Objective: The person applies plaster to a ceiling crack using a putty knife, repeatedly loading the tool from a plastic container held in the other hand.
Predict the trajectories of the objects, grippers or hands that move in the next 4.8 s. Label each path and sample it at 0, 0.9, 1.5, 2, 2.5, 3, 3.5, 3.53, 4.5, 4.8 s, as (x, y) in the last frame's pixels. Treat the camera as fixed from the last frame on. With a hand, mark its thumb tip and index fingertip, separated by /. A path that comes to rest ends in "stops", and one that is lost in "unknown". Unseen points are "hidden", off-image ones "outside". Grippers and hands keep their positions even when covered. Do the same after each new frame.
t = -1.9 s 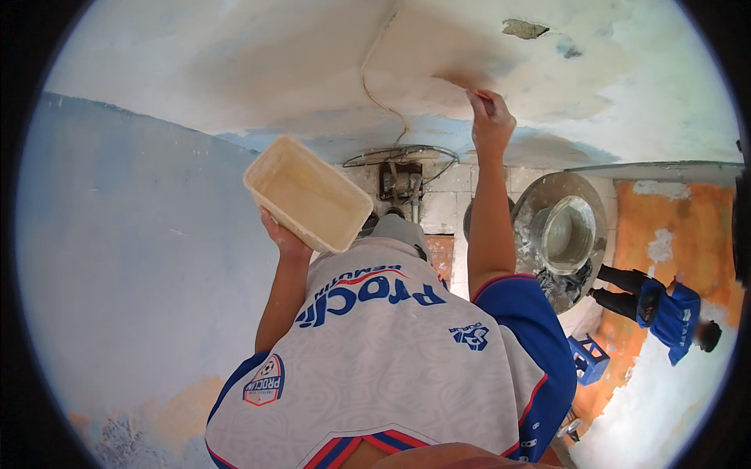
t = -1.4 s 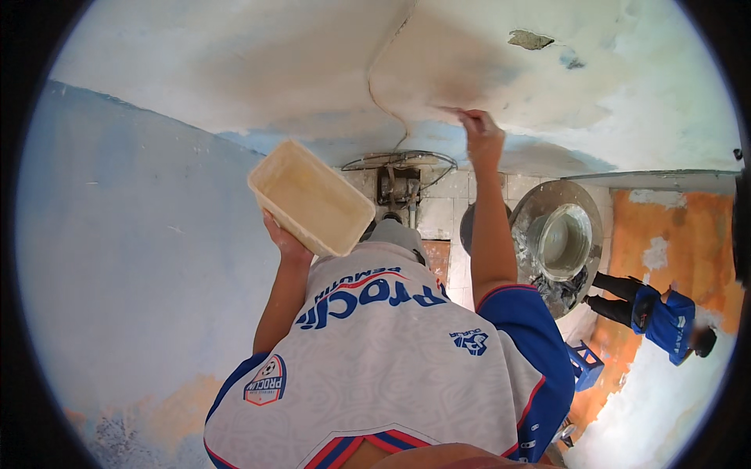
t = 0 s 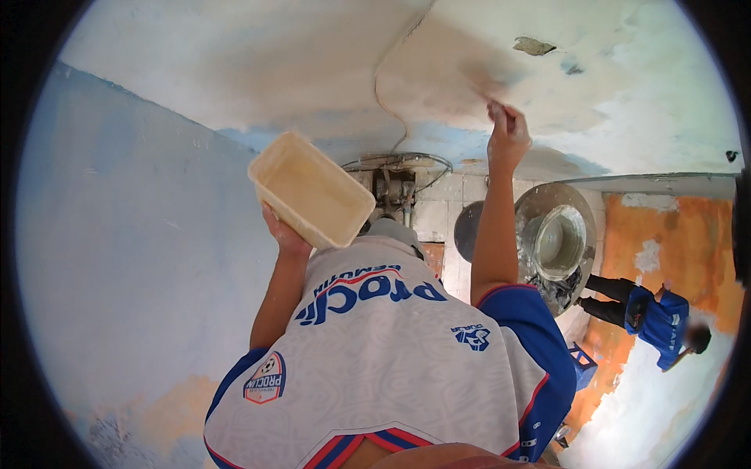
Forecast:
cream plastic container: (320, 184) (318, 174) (307, 179) (306, 183) (306, 185) (305, 186) (309, 186) (309, 185) (341, 177) (344, 182)
red putty knife: (488, 97) (494, 95) (481, 103) (471, 105) (494, 93) (518, 92) (527, 85) (531, 85) (497, 90) (498, 111)
right hand: (497, 105)/(502, 104) (498, 99)/(504, 97) (486, 110)/(489, 109) (476, 115)/(482, 113) (497, 106)/(504, 100) (521, 102)/(523, 95) (538, 94)/(541, 88) (540, 101)/(543, 95) (508, 94)/(513, 90) (510, 114)/(514, 110)

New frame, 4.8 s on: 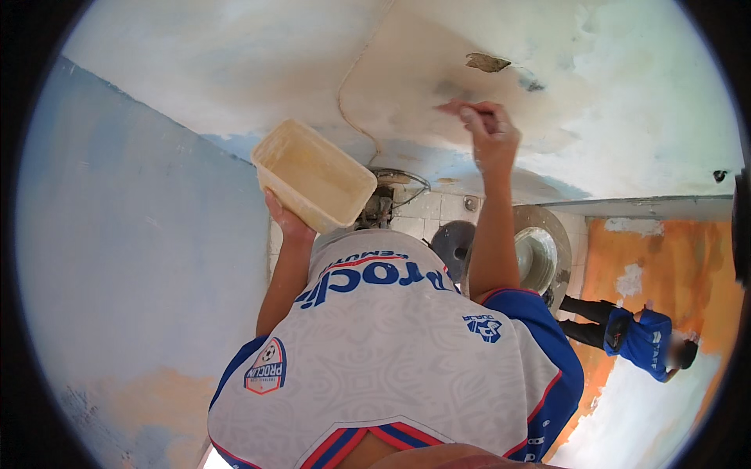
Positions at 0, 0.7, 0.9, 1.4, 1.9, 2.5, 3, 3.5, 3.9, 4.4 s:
cream plastic container: (309, 172) (314, 183) (315, 186) (320, 191) (325, 196) (322, 185) (320, 176) (313, 170) (301, 171) (316, 166)
red putty knife: (458, 109) (490, 71) (455, 114) (455, 117) (517, 126) (448, 114) (461, 109) (486, 110) (466, 110) (465, 108)
right hand: (468, 112)/(473, 109) (506, 72)/(511, 69) (468, 113)/(473, 110) (476, 121)/(477, 123) (537, 146)/(530, 138) (470, 121)/(468, 115) (483, 118)/(478, 114) (508, 118)/(504, 115) (487, 117)/(485, 112) (485, 117)/(482, 113)

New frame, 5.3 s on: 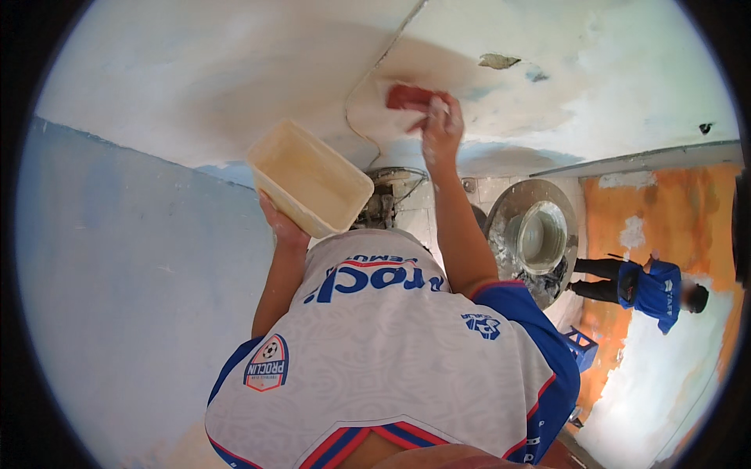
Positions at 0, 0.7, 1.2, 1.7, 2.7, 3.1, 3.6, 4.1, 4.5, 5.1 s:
cream plastic container: (309, 178) (313, 174) (319, 178) (336, 201) (335, 196) (330, 199) (329, 198) (331, 211) (336, 209) (328, 215)
red putty knife: (410, 97) (508, 97) (501, 101) (517, 106) (527, 109) (434, 87) (443, 91) (461, 90) (449, 86) (533, 105)
left hand: (259, 191)/(279, 168) (262, 189)/(280, 162) (269, 193)/(285, 164) (291, 220)/(301, 193) (296, 208)/(311, 178) (301, 193)/(318, 163) (294, 209)/(311, 180) (293, 216)/(311, 186) (301, 220)/(320, 192) (294, 222)/(314, 195)
right hand: (437, 98)/(433, 90) (529, 106)/(521, 99) (523, 108)/(513, 102) (534, 116)/(527, 113) (545, 120)/(538, 118) (455, 91)/(450, 90) (465, 96)/(461, 95) (482, 94)/(476, 92) (469, 90)/(463, 86) (547, 112)/(541, 108)

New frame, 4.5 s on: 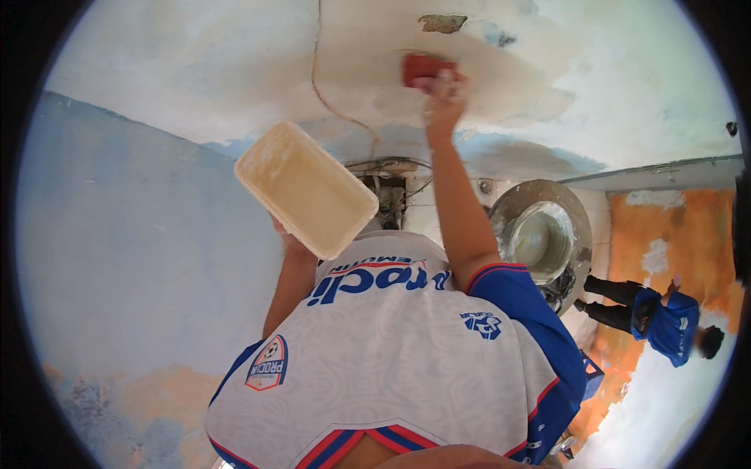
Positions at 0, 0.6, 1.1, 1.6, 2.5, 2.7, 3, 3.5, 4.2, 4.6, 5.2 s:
cream plastic container: (306, 190) (299, 195) (271, 190) (278, 182) (308, 174) (316, 176) (305, 191) (289, 196) (261, 200) (250, 211) (249, 213)
red putty knife: (425, 70) (524, 88) (516, 92) (518, 93) (530, 92) (396, 81) (530, 88) (537, 99) (465, 78) (493, 62) (524, 68)
left hand: (272, 197)/(293, 172) (267, 199)/(288, 176) (244, 198)/(265, 176) (249, 188)/(269, 164) (274, 188)/(292, 163) (278, 190)/(298, 165) (271, 202)/(286, 176) (257, 211)/(273, 183) (239, 214)/(251, 194) (231, 219)/(247, 197) (224, 227)/(240, 203)
right hand: (446, 73)/(443, 70) (539, 95)/(535, 93) (529, 102)/(520, 96) (540, 103)/(532, 100) (544, 101)/(538, 99) (421, 80)/(424, 76) (548, 99)/(539, 95) (546, 107)/(541, 105) (503, 84)/(497, 83) (524, 63)/(519, 64) (552, 70)/(544, 70)

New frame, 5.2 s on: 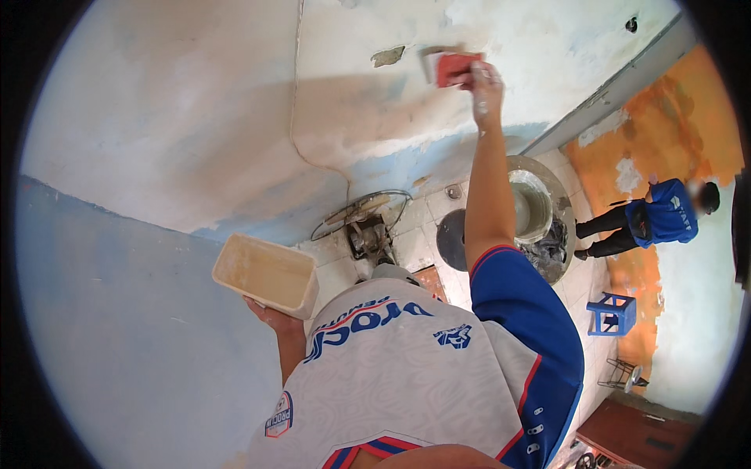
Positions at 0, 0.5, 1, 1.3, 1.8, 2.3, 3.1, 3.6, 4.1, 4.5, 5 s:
cream plastic container: (265, 276) (268, 272) (271, 269) (265, 271) (259, 262) (284, 221) (346, 187) (359, 189) (355, 197) stops
red putty knife: (454, 69) (469, 66) (455, 70) (507, 60) (488, 60) (460, 64) (459, 63) (430, 74) (430, 71) (433, 71) (473, 63)
right hand: (476, 61)/(469, 65) (487, 62)/(483, 63) (484, 58)/(475, 61) (532, 62)/(522, 60) (512, 61)/(503, 61) (491, 62)/(485, 62) (485, 65)/(482, 63) (458, 72)/(452, 70) (451, 74)/(447, 76) (451, 74)/(450, 76) (493, 62)/(490, 65)

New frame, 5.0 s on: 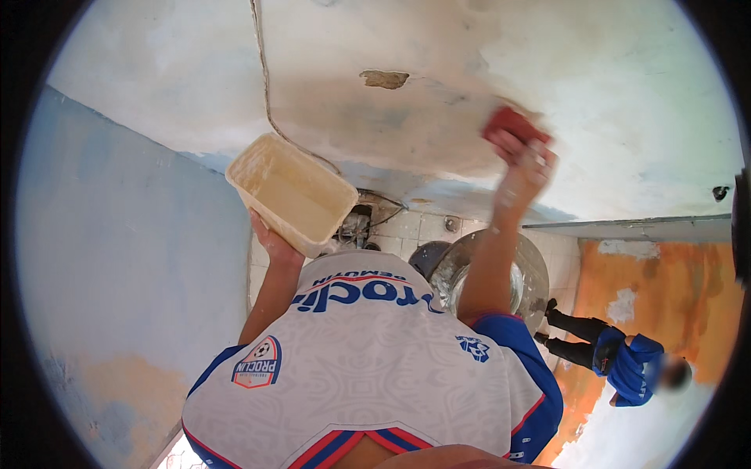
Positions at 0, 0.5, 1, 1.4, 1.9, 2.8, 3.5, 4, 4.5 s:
cream plastic container: (304, 207) (301, 206) (299, 205) (288, 199) (267, 186) hidden (215, 218) stops
red putty knife: (512, 128) (544, 139) (558, 156) (542, 143) (431, 207) (156, 212) (156, 238) (165, 245) (169, 254)
right hand: (536, 140)/(532, 141) (570, 161)/(558, 155) (584, 186)/(567, 180) (569, 165)/(556, 170) (470, 257)/(465, 227) (175, 243)/(168, 223) (176, 267)/(169, 248) (198, 279)/(167, 244) (186, 273)/(178, 251)

